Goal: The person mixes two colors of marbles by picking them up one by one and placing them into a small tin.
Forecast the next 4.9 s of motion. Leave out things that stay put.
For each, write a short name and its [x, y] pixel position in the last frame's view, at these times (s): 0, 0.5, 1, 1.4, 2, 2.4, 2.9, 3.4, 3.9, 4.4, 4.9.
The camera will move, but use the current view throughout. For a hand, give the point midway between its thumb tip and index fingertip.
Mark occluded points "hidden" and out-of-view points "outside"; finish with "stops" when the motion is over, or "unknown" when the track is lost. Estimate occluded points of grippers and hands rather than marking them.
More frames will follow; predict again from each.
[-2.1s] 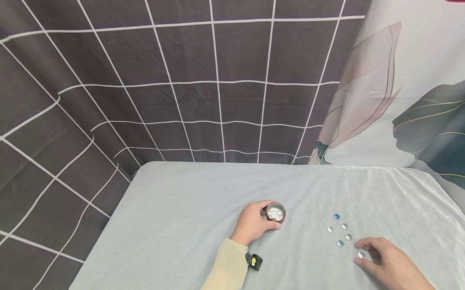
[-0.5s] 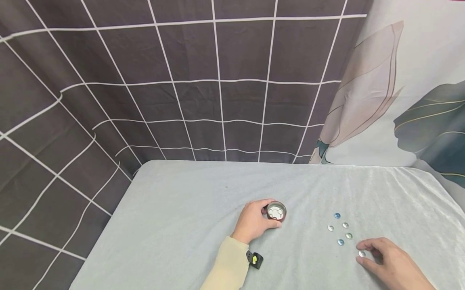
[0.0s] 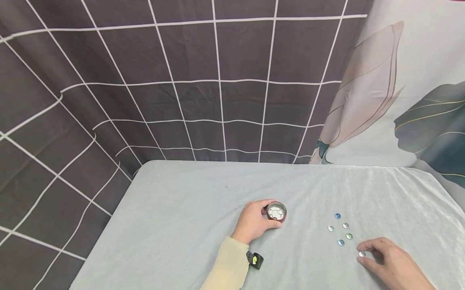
clear glass marble: [362, 254] [362, 254] [362, 253] [361, 251] [358, 248] [355, 246] [353, 243] [349, 241] [344, 238] [340, 234] [335, 231]
right hand: [363, 256] [363, 258] [363, 257] [363, 254] [361, 251] [358, 249] [357, 248] [352, 245] [346, 241] [342, 239] [338, 235]

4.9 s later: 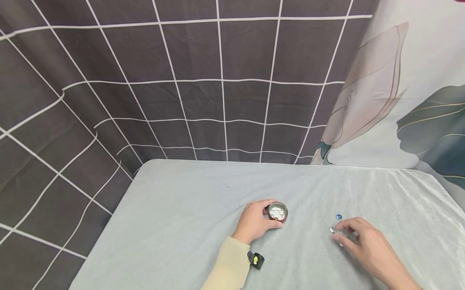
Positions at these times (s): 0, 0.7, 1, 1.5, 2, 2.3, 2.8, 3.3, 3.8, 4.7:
clear glass marble: [337, 232] [330, 227] [328, 225] [323, 223] [316, 220] [313, 218] [307, 216] [302, 215] [298, 214] [292, 213]
right hand: [339, 236] [333, 230] [331, 228] [325, 226] [318, 223] [315, 221] [309, 219] [304, 218] [299, 217] [293, 215]

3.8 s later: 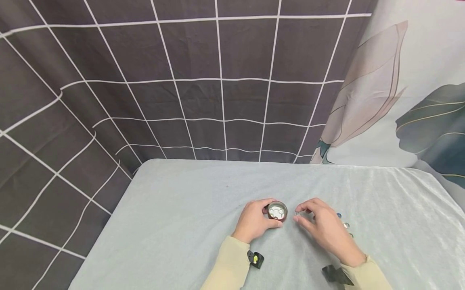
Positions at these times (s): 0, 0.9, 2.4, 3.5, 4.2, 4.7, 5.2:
clear glass marble: [297, 213] [292, 212] [284, 212] stops
right hand: [299, 216] [292, 214] [284, 213] stops

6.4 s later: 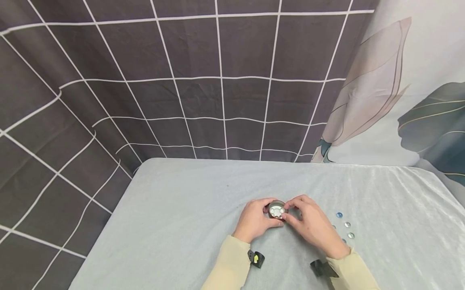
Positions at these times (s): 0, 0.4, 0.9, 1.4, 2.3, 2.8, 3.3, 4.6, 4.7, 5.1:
right hand: [287, 214] [288, 215] [290, 216] [295, 215] [302, 216] [306, 218] [312, 220] [327, 231] [328, 232] [332, 236]

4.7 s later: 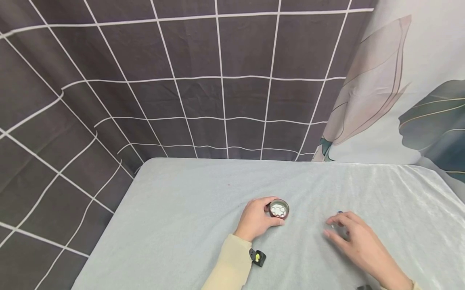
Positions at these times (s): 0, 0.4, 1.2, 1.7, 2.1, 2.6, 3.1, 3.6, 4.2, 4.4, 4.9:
right hand: [329, 231] [333, 234] [341, 239] [349, 239] [353, 238] [356, 238] stops

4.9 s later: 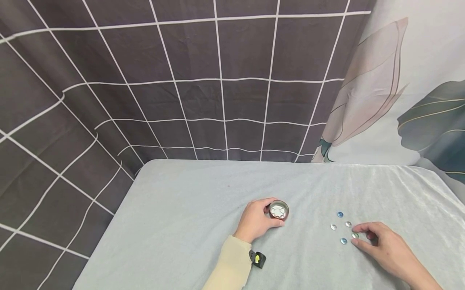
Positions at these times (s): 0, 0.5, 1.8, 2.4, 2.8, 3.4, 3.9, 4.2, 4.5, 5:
pale green glass marble: [355, 235] [355, 235] [356, 233] [357, 231] [355, 231] [351, 228] [345, 226] [340, 225] [338, 224] [332, 222]
right hand: [357, 237] [358, 238] [359, 236] [360, 234] [359, 234] [354, 232] [348, 230] [343, 229] [341, 227] [334, 226]

